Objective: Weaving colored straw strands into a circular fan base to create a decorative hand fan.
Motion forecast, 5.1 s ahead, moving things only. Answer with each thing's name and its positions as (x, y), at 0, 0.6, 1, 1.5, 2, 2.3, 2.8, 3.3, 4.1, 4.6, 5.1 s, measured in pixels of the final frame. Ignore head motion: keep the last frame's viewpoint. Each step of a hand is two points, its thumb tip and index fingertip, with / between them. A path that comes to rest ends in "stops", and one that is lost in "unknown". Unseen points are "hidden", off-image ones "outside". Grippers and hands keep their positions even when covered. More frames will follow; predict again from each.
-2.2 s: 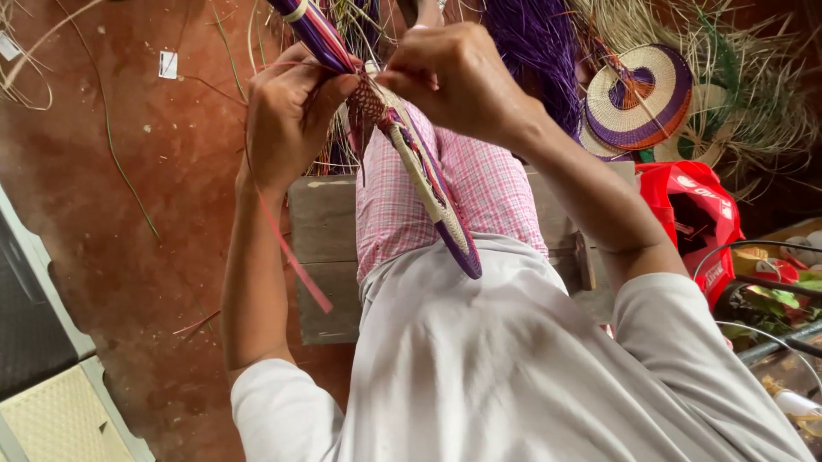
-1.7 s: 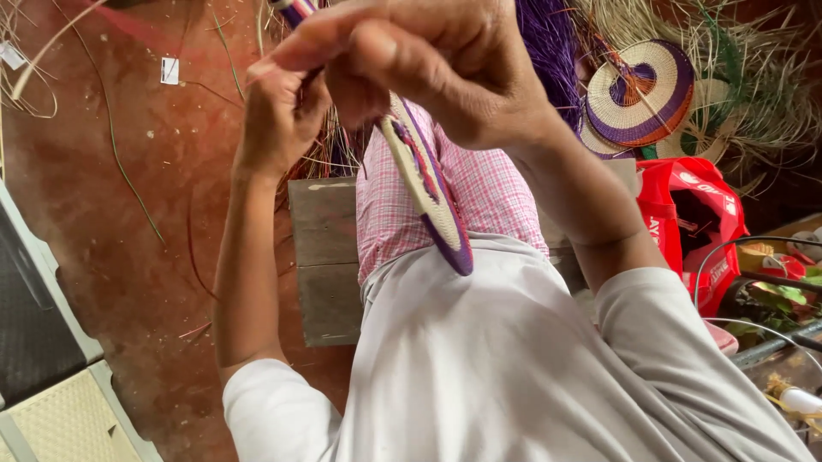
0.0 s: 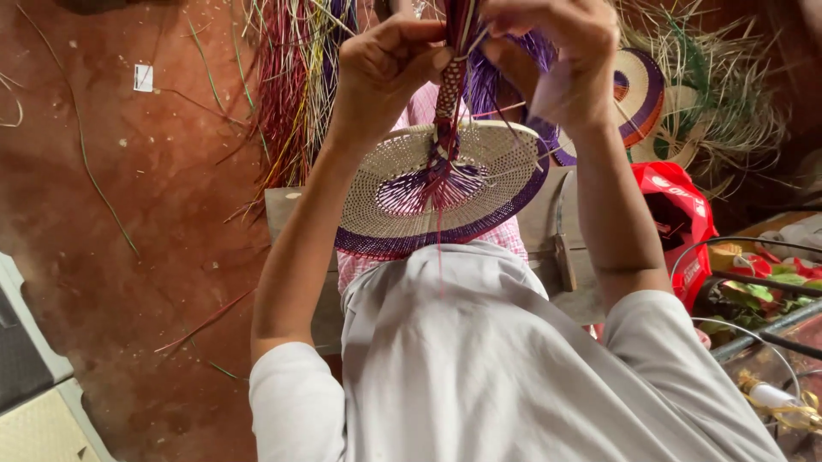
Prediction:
purple and cream woven straw fan with unfinished handle: (439, 180) (446, 178) (446, 178) (451, 177) (450, 176) (436, 178) (461, 171) (445, 163) (430, 171) (429, 181) (430, 181)
left hand: (445, 52)/(448, 37) (457, 60)/(457, 33) (463, 59)/(466, 29) (473, 60)/(471, 53) (465, 53)/(456, 55) (457, 53)/(444, 56) (473, 50)/(459, 40) (430, 50)/(424, 54) (393, 69)/(379, 63) (375, 84)/(372, 85) (361, 97)/(338, 114)
right hand: (472, 52)/(475, 30) (482, 15)/(497, 32) (476, 47)/(480, 45) (478, 96)/(477, 84) (493, 72)/(488, 77) (458, 121)/(477, 70) (496, 88)/(512, 55) (444, 5)/(454, 1) (408, 79)/(424, 97) (406, 59)/(391, 21) (397, 179)/(392, 130)

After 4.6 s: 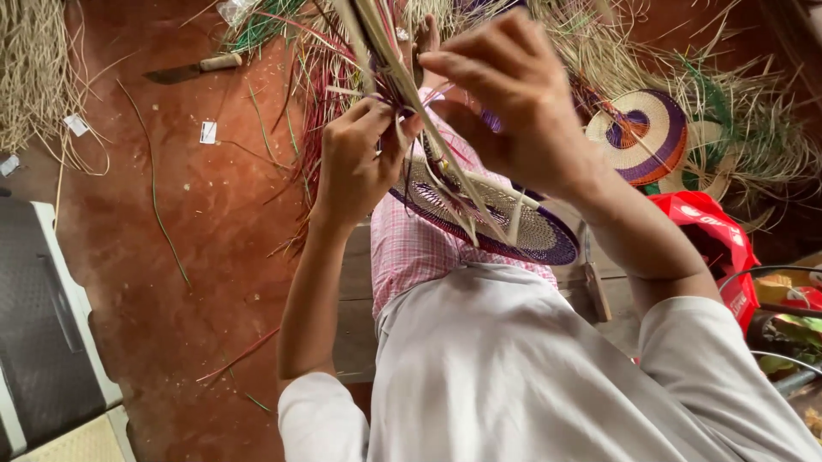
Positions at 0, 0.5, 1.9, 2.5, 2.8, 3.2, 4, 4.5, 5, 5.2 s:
purple and cream woven straw fan with unfinished handle: (460, 203) (462, 200) (486, 188) (441, 222) (472, 201) (473, 202) (475, 209) stops
left hand: (415, 124)/(412, 126) (405, 134)/(385, 149) (449, 107)/(439, 121) (423, 106)/(427, 97) (502, 66)/(489, 91) (535, 83)/(533, 76) (517, 103)/(518, 85) (502, 103)/(504, 87) (502, 105)/(508, 89) (507, 103)/(513, 95)
right hand: (442, 103)/(430, 76) (434, 197)/(430, 158) (435, 41)/(454, 13) (413, 142)/(436, 155) (477, 120)/(493, 137) (490, 134)/(501, 150) (480, 148)/(500, 142) (529, 96)/(541, 83) (520, 75)/(534, 69) (525, 91)/(526, 103)

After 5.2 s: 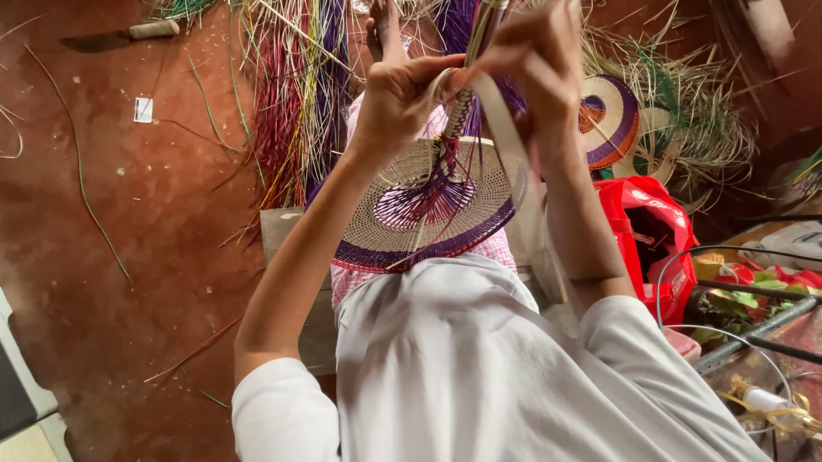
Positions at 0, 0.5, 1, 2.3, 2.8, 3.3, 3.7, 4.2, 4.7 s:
purple and cream woven straw fan with unfinished handle: (430, 199) (424, 196) (425, 195) (428, 199) (430, 201) (436, 203) (456, 190) (445, 187) (440, 182)
left hand: (464, 82)/(470, 74) (459, 87)/(457, 62) (456, 87)/(454, 66) (457, 98)/(452, 69) (460, 91)/(460, 70) (481, 104)/(475, 77) (484, 94)/(481, 88) (425, 88)/outside (456, 95)/outside
right hand: (481, 68)/(482, 82) (500, 79)/(495, 76) (481, 38)/(488, 33) (485, 79)/(484, 77) (471, 156)/(475, 119) (506, 102)/(501, 100) (691, 90)/(596, 94) (400, 113)/(420, 94) (396, 39)/(408, 42)

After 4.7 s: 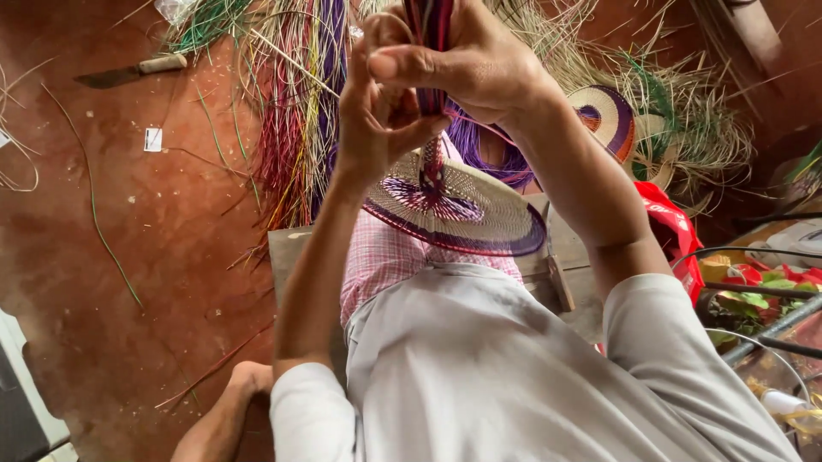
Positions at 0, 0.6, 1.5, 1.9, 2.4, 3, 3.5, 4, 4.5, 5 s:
purple and cream woven straw fan with unfinished handle: (434, 198) (403, 200) (401, 222) (397, 221) (400, 222) (392, 206) (380, 202) (369, 192) (370, 218) (395, 222)
left hand: (446, 115)/(386, 25) (362, 117)/(366, 119) (355, 151)/(359, 138) (349, 138)/(359, 128) (352, 137)/(343, 134) (338, 127)/(338, 128) (332, 116)/(304, 119) (339, 113)/(319, 103) (320, 125)/(320, 119) (361, 125)/(353, 112)
right hand: (384, 71)/(397, 72) (365, 112)/(340, 36) (361, 160)/(369, 146) (382, 112)/(386, 122) (366, 190)/(367, 178) (358, 133)/(345, 111) (343, 132)/(354, 134) (339, 119)/(323, 114) (344, 173)/(351, 149) (371, 165)/(399, 170)

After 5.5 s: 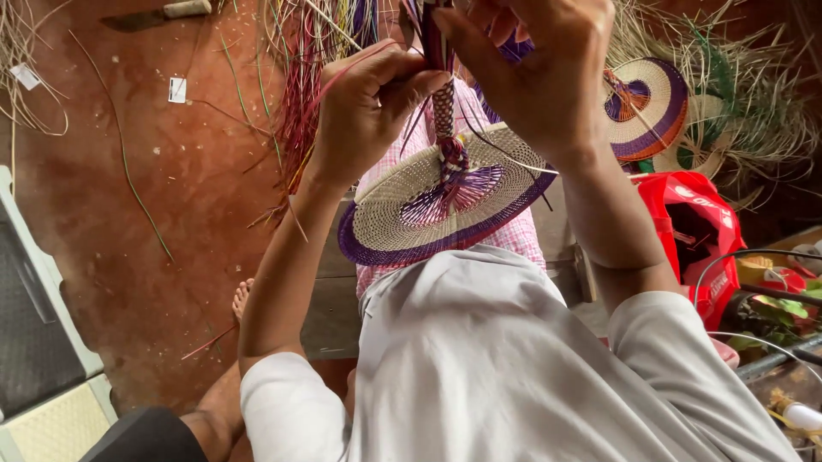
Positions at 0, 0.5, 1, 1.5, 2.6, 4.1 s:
purple and cream woven straw fan with unfinished handle: (450, 190) (449, 187) (448, 188) (450, 188) (461, 189) (426, 181)
left hand: (443, 78)/(437, 74) (439, 64)/(438, 65) (445, 79)/(427, 74) (444, 73)/(425, 93) (457, 75)/(454, 73) (376, 75)/(381, 81)
right hand: (449, 4)/(477, 31) (471, 14)/(467, 37) (461, 80)/(469, 99) (455, 46)/(464, 29) unknown

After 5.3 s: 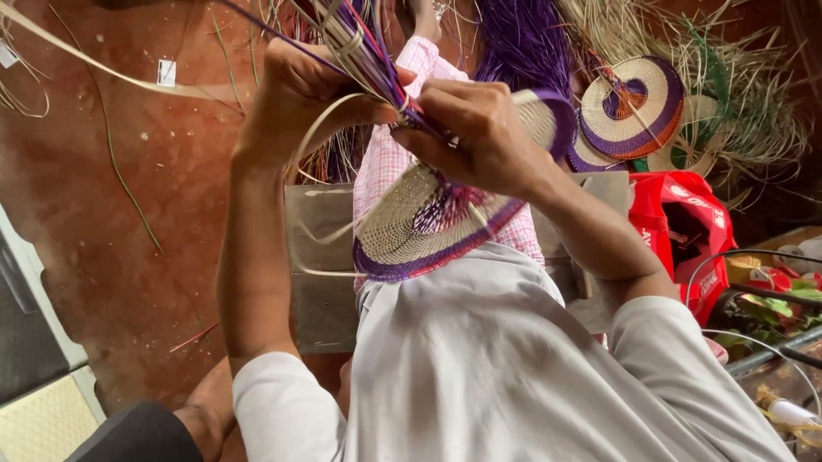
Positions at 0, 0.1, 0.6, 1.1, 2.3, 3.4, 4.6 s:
purple and cream woven straw fan with unfinished handle: (452, 199) (456, 198) (474, 179) (465, 183) (466, 173) (472, 176) (470, 180)
left hand: (397, 113)/(403, 76) (406, 107)/(411, 73) (430, 64)/(436, 64) (428, 69)/(419, 78) (428, 52)/(403, 87) (450, 44)/(432, 74) (434, 82)/(426, 81)
right hand: (396, 128)/(436, 131) (408, 123)/(443, 132) (434, 14)/(470, 46) (429, 103)/(454, 82) (434, 139)/(442, 107) (449, 152)/(463, 121) (438, 96)/(434, 95)

